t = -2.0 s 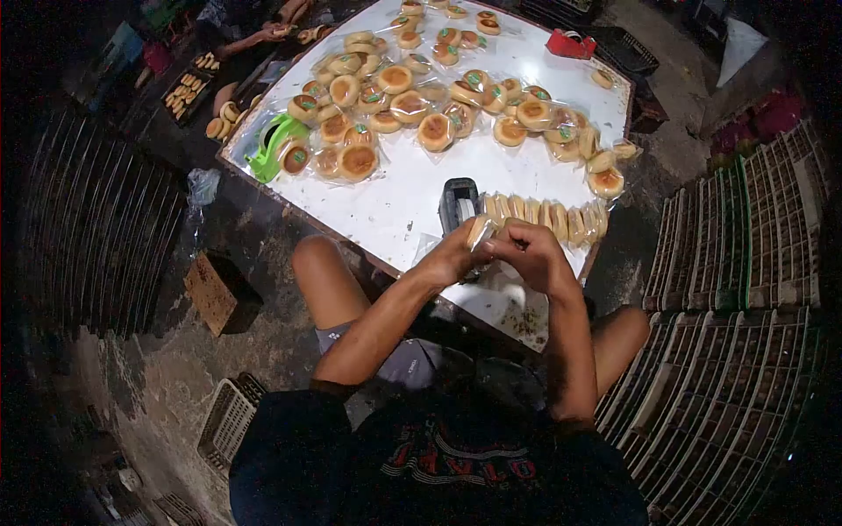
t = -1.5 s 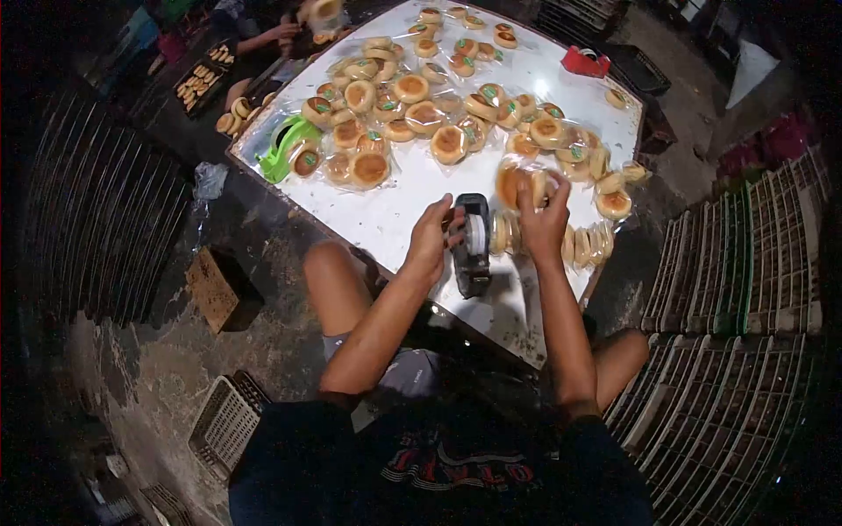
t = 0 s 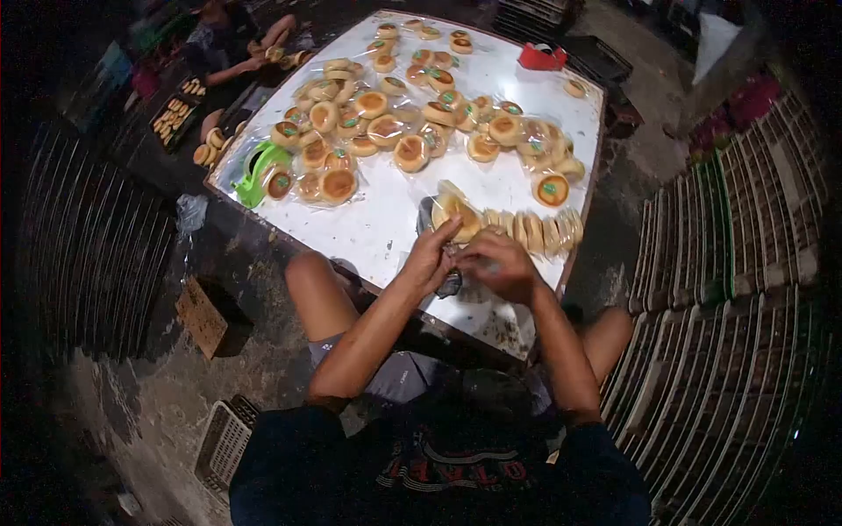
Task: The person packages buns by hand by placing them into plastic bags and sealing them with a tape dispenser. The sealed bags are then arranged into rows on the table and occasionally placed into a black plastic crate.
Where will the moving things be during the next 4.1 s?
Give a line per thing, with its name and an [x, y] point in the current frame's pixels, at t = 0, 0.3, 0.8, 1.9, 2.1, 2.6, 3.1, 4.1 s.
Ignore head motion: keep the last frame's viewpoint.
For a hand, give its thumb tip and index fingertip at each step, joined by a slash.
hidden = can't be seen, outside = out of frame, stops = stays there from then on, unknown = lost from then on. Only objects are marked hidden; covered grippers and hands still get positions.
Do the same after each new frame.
bagged round bun: [457, 218] [491, 263] [501, 289] [476, 277] [465, 273] [473, 291] [482, 299] [425, 229]
left hand: [453, 218]/[468, 220] [494, 286]/[496, 261] [500, 295]/[498, 276] [464, 231]/[482, 238] [459, 231]/[478, 238] [489, 275]/[488, 272] [490, 257]/[488, 260] [422, 214]/[429, 207]
right hand: [471, 268]/[470, 254] [502, 262]/[545, 219] [507, 266]/[522, 239] [506, 250]/[504, 259] [491, 259]/[524, 231] [508, 255]/[506, 235] [503, 267]/[507, 270] [449, 277]/[455, 284]

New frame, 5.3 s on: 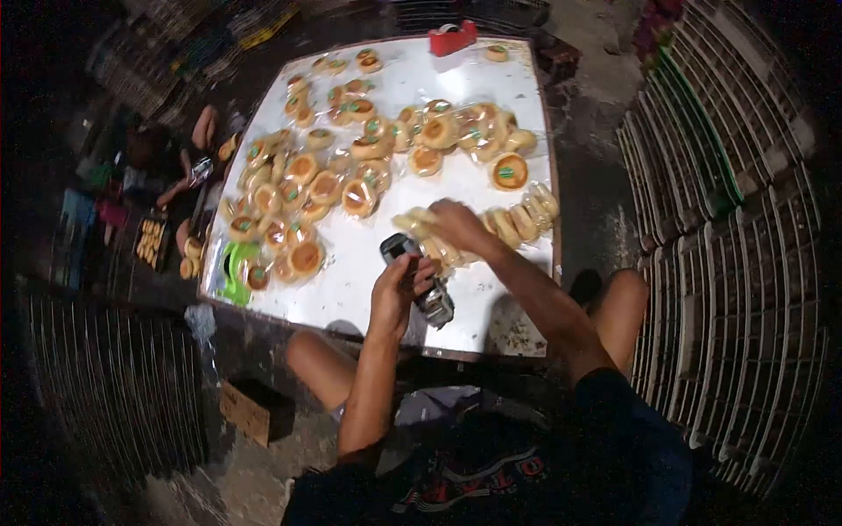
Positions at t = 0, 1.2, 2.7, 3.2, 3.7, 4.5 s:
bagged round bun: hidden [560, 171] [420, 322] [433, 326] [447, 352] [398, 339]
left hand: [402, 258]/[417, 255] [427, 255]/[429, 247] [393, 294]/[410, 289] [418, 303]/[401, 279] [438, 324]/[438, 330] [396, 338]/[395, 321]
right hand: [430, 227]/[430, 210] [557, 155]/[569, 157] [444, 287]/[450, 288] [439, 300]/[431, 295] [451, 309]/[453, 295] [402, 346]/[408, 328]

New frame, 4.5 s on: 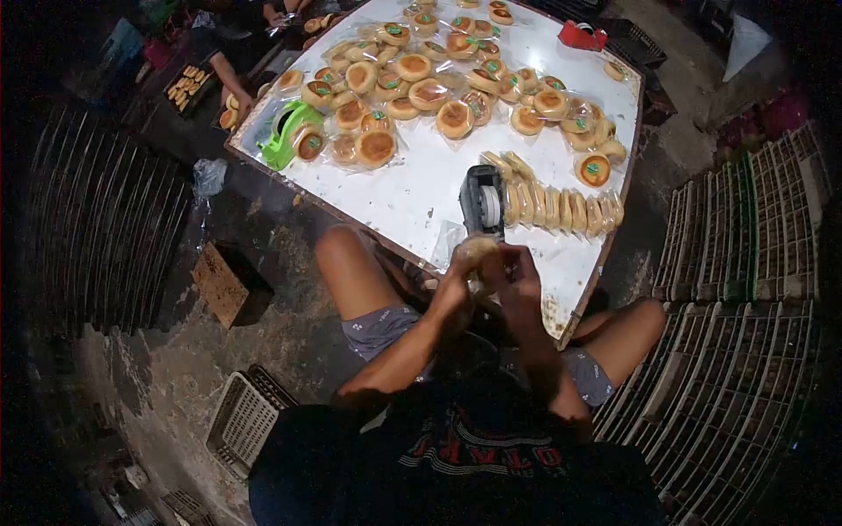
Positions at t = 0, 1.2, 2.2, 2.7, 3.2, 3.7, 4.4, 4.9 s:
bagged round bun: [478, 258] [504, 199] [532, 165] stops
bagged round bun: [375, 147] [375, 147] [494, 255] [529, 295] [530, 280] [532, 280] [508, 294] [491, 265]
left hand: [479, 256]/[473, 241] [436, 191]/[453, 194] [426, 271]/[482, 225] [553, 304]/[562, 268] [535, 231]/[542, 234] [549, 281]/[545, 258] [513, 261]/[508, 268] [493, 254]/[495, 242]
right hand: [487, 265]/[493, 251] [508, 194]/[518, 172] [534, 213]/[527, 219] [582, 238]/[575, 229] [584, 247]/[605, 231] [579, 261]/[563, 242] [534, 271]/[543, 282] [504, 249]/[512, 243]

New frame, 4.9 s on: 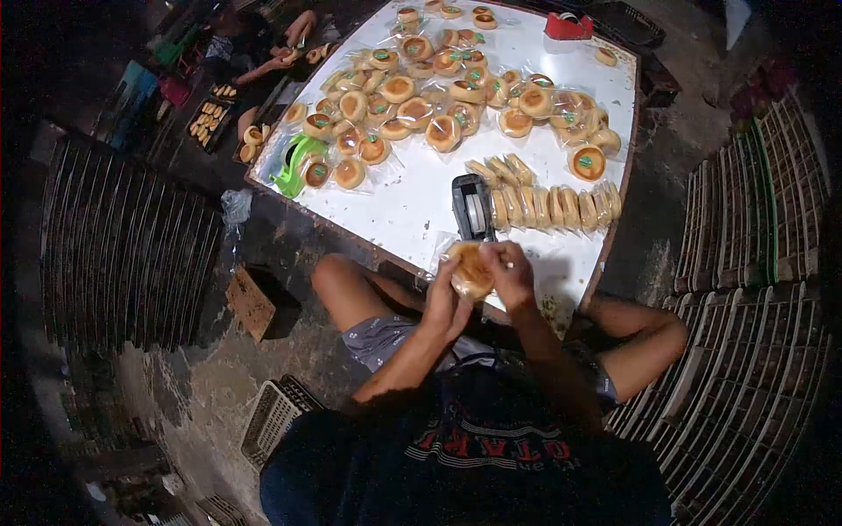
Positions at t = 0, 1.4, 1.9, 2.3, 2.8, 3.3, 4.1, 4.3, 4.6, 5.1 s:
bagged round bun: [471, 270] [543, 154] [531, 164] stops
bagged round bun: [587, 162] [587, 162] [578, 145] [494, 277] [488, 307] [482, 279] [491, 300] [485, 301] [462, 293] [442, 263]
left hand: [461, 260]/[468, 248] [473, 229]/[491, 231] [487, 211]/[504, 220] [498, 283]/[503, 272] [487, 298]/[499, 283] [471, 252]/[492, 245] [486, 264]/[489, 267] [481, 269]/[481, 270] [455, 270]/[448, 250] [432, 256]/[440, 245]
right hand: [477, 254]/[488, 247] [538, 164]/[552, 147] [564, 153]/[594, 124] [524, 256]/[546, 214] [507, 244]/[508, 242] [497, 264]/[512, 233] [501, 279]/[503, 277] [497, 268]/[507, 277] [466, 298]/[472, 277] [472, 249]/[483, 253]

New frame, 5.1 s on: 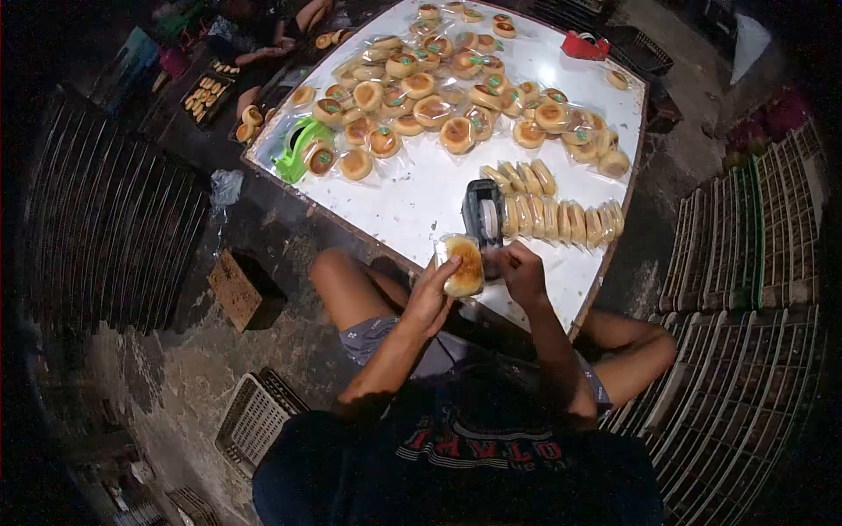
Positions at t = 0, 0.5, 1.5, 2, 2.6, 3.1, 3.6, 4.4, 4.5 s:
bagged round bun: [460, 266] [490, 270] [557, 175] stops
bagged round bun: [457, 134] [457, 134] [462, 120] [539, 329] [518, 310] [515, 297] [525, 304] [498, 306] [484, 304]
left hand: [458, 259]/[462, 248] [497, 293]/[504, 265] [475, 134]/[470, 129] [473, 254]/[518, 276] [528, 301]/[533, 281] [506, 244]/[521, 249] [538, 288]/[534, 275] [498, 274]/[493, 277] [490, 278]/[487, 277]
right hand: [491, 254]/[499, 260] [494, 285]/[510, 280] [567, 197]/[577, 185] [527, 258]/[536, 259] [552, 273]/[575, 223] [553, 263]/[586, 238] [568, 268]/[552, 252] [502, 295]/[508, 295] [498, 300]/[500, 282]

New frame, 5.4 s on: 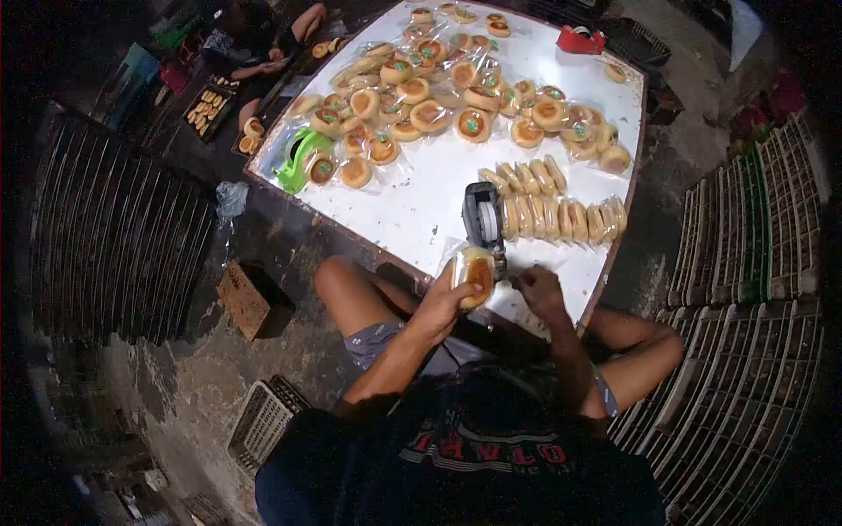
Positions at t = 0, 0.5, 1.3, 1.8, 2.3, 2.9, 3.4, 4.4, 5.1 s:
bagged round bun: [472, 275] [494, 299] [574, 172] stops
bagged round bun: [472, 125] [472, 125] [475, 121] [519, 272] [518, 323] [508, 303] [509, 312] [477, 274] [482, 273]
left hand: [478, 288]/[477, 253] [483, 272]/[503, 282] [492, 133]/[467, 113] [521, 273]/[522, 254] [529, 319]/[538, 303] [506, 266]/[522, 265] [526, 289]/[516, 287] [462, 264]/[476, 256] [493, 295]/[491, 257]
right hand: [508, 281]/[523, 280] [502, 306]/[512, 273] [567, 184]/[580, 174] [526, 248]/[531, 236] [554, 261]/[554, 255] [516, 280]/[527, 252] [540, 267]/[541, 258] [486, 263]/[493, 258] [506, 283]/[514, 285]

